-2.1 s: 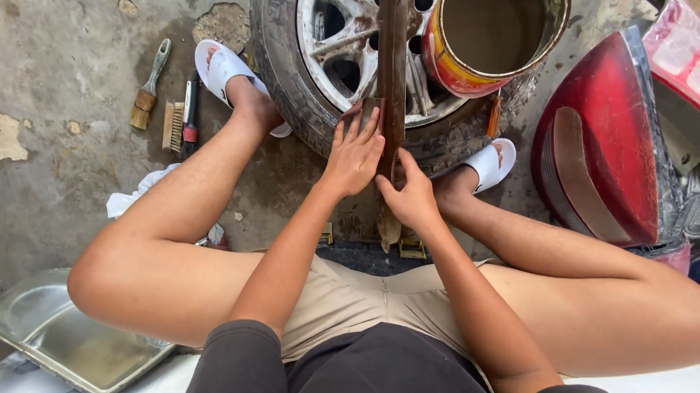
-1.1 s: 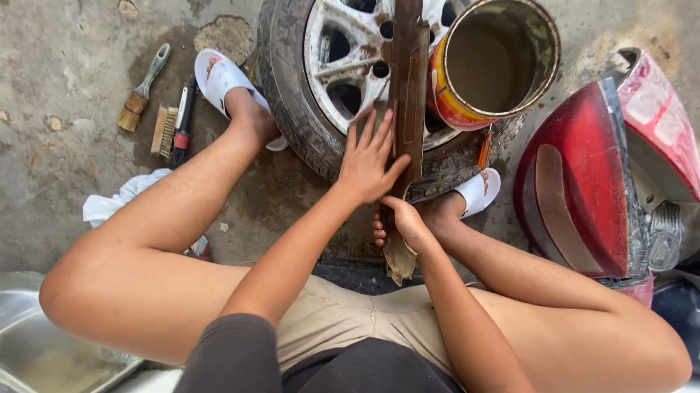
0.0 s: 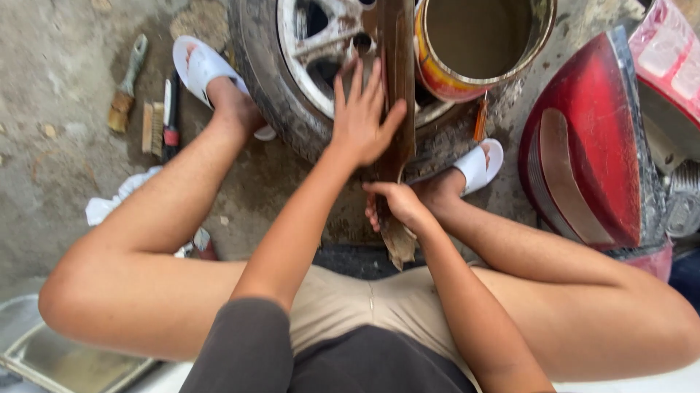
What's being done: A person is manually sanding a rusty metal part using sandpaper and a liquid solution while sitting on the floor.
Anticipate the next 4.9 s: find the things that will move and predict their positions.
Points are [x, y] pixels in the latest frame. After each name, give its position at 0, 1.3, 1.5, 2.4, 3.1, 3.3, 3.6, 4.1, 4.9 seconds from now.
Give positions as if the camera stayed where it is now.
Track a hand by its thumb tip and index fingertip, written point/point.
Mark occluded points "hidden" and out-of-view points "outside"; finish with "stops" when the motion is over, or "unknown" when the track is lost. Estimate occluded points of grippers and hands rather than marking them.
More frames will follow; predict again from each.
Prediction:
folded reddish-brown sandpaper: [361, 76] [366, 111] [370, 92] [367, 46] [365, 42] [366, 105] [363, 58] [363, 110] [366, 89]
left hand: [402, 108]/[386, 71] [408, 160]/[389, 111] [414, 137]/[390, 93] [415, 96]/[391, 49] [411, 81]/[386, 41] [408, 155]/[387, 107] [408, 90]/[390, 60] [405, 148]/[388, 108] [409, 130]/[391, 90]
right hand: [370, 185]/[373, 205] [374, 179]/[372, 201] [375, 175]/[375, 196] [375, 174]/[379, 194] [372, 173]/[376, 194] [383, 173]/[373, 194] [372, 174]/[375, 193] stops

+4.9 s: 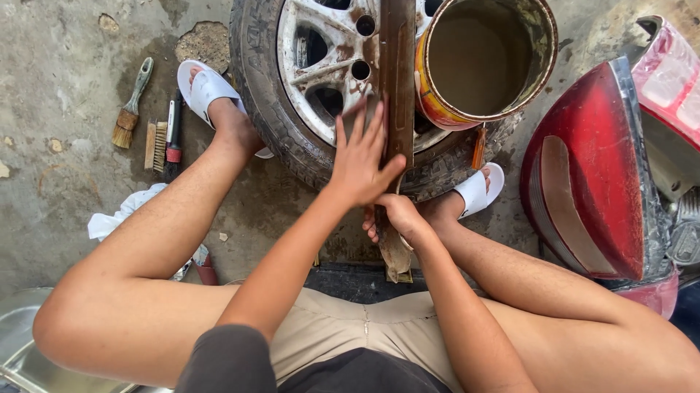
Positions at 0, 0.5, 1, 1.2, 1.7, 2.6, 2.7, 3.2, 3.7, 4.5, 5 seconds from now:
long rusty metal part: [399, 133] [396, 133] [393, 134] [393, 135] [396, 137] [394, 138] [393, 139] [394, 138] [396, 136] [390, 147] [389, 143]
folded reddish-brown sandpaper: [363, 115] [361, 58] [358, 150] [359, 119] [359, 89] [360, 78] [359, 59] [357, 116] [357, 143] [355, 152] [356, 150]
left hand: [406, 158]/[388, 115] [402, 83]/[383, 49] [384, 192]/[379, 152] [397, 152]/[381, 121] [401, 126]/[383, 87] [410, 106]/[385, 75] [403, 89]/[384, 63] [402, 158]/[386, 113] [398, 188]/[384, 141] [380, 181]/[377, 151] [394, 193]/[376, 137]
right hand: [371, 196]/[368, 216] [367, 192]/[369, 215] [373, 199]/[365, 217] [368, 201]/[367, 219] [364, 201]/[367, 220] [364, 203]/[365, 218] [365, 202]/[368, 220] [362, 206]/[364, 222] [451, 162]/[447, 168] [394, 109]/[401, 126] [382, 196]/[389, 206]

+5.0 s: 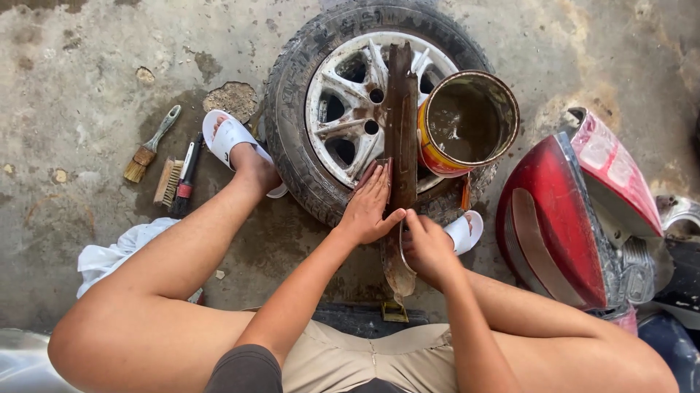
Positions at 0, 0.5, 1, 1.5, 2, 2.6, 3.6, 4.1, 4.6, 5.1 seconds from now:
folded reddish-brown sandpaper: [375, 177] [382, 153] [377, 157] [378, 120] [375, 156] [378, 169] [375, 109] [373, 134] [375, 166] [377, 130]
left hand: [408, 212]/[390, 168] [416, 170]/[395, 141] [414, 185]/[389, 151] [410, 132]/[392, 110] [413, 187]/[393, 148] [418, 205]/[391, 164] [412, 126]/[388, 101] [413, 162]/[386, 128] [412, 198]/[390, 162] [414, 159]/[391, 125]
right hand: [399, 214]/[398, 229] [395, 221]/[392, 233] [380, 232]/[370, 251] [378, 236]/[375, 253] [376, 232]/[375, 249] [374, 230]/[368, 249] [375, 229]/[374, 247] [374, 228]/[373, 244] [373, 230]/[368, 251] [374, 231]/[369, 251]

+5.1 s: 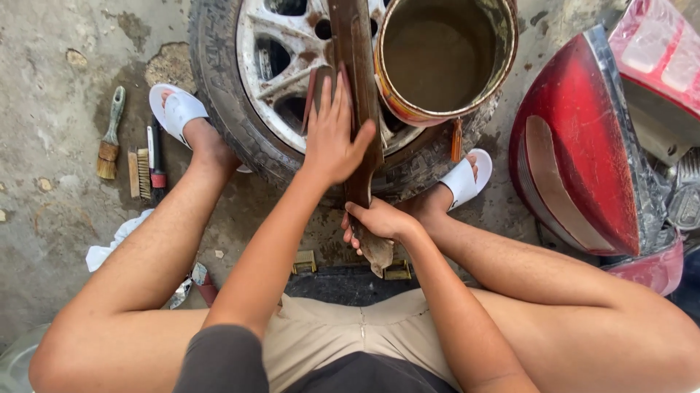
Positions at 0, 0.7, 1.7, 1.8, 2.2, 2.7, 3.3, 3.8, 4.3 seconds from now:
folded reddish-brown sandpaper: [326, 93] [329, 114] [324, 71] [325, 58] [330, 128] [332, 141] [329, 133] [325, 91] [321, 45]
left hand: [374, 124]/[346, 79] [381, 145]/[347, 98] [371, 86]/[342, 51] [373, 76]/[341, 41] [374, 154]/[350, 113] [381, 179]/[352, 129] [378, 173]/[350, 123] [376, 118]/[343, 74] [374, 66]/[337, 28]

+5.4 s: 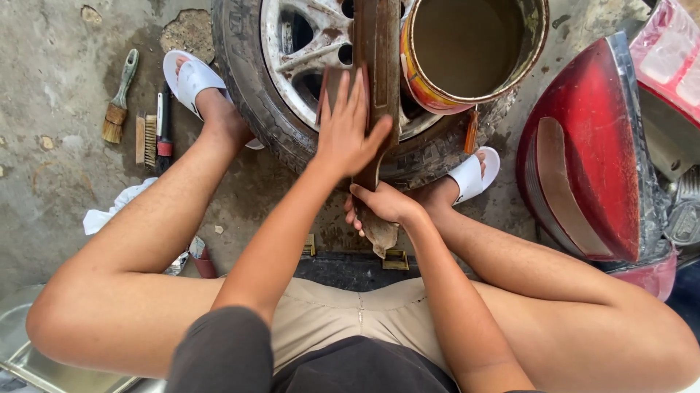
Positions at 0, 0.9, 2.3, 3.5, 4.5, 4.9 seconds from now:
folded reddish-brown sandpaper: [343, 92] [357, 102] [348, 128] [341, 126] [341, 61] [342, 113]
left hand: [392, 120]/[367, 77] [401, 115]/[372, 81] [397, 155]/[368, 111] [387, 164]/[364, 116] [392, 75]/[364, 43] [387, 146]/[362, 101]

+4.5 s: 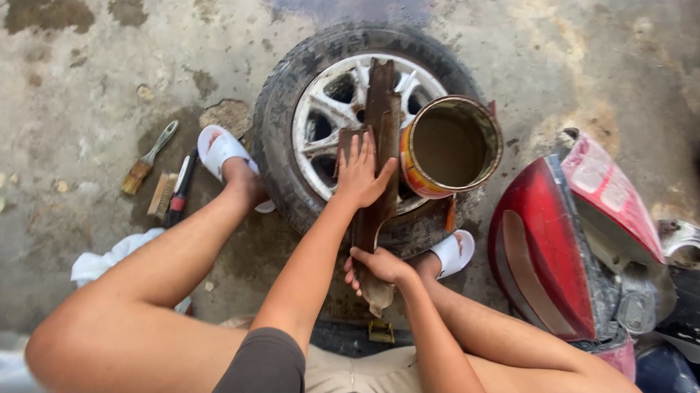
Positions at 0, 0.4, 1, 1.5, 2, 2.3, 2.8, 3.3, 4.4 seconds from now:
folded reddish-brown sandpaper: [354, 148] [350, 187] [353, 193] [359, 144] [364, 126] [356, 172] [349, 225] [354, 196] [343, 189]
left hand: [395, 162]/[372, 138] [387, 216]/[366, 180] [392, 228]/[371, 187] [399, 173]/[373, 134] [406, 147]/[379, 117] [395, 207]/[374, 166] [389, 259]/[366, 219] [393, 227]/[371, 189] [379, 205]/[362, 178]
right hand: [354, 249]/[348, 269] [351, 249]/[345, 270] [357, 246]/[349, 266] [359, 243]/[356, 262] [361, 242]/[357, 261] [357, 245]/[354, 266] [354, 262]/[348, 255] [346, 274]/[343, 260] [393, 208]/[409, 218]

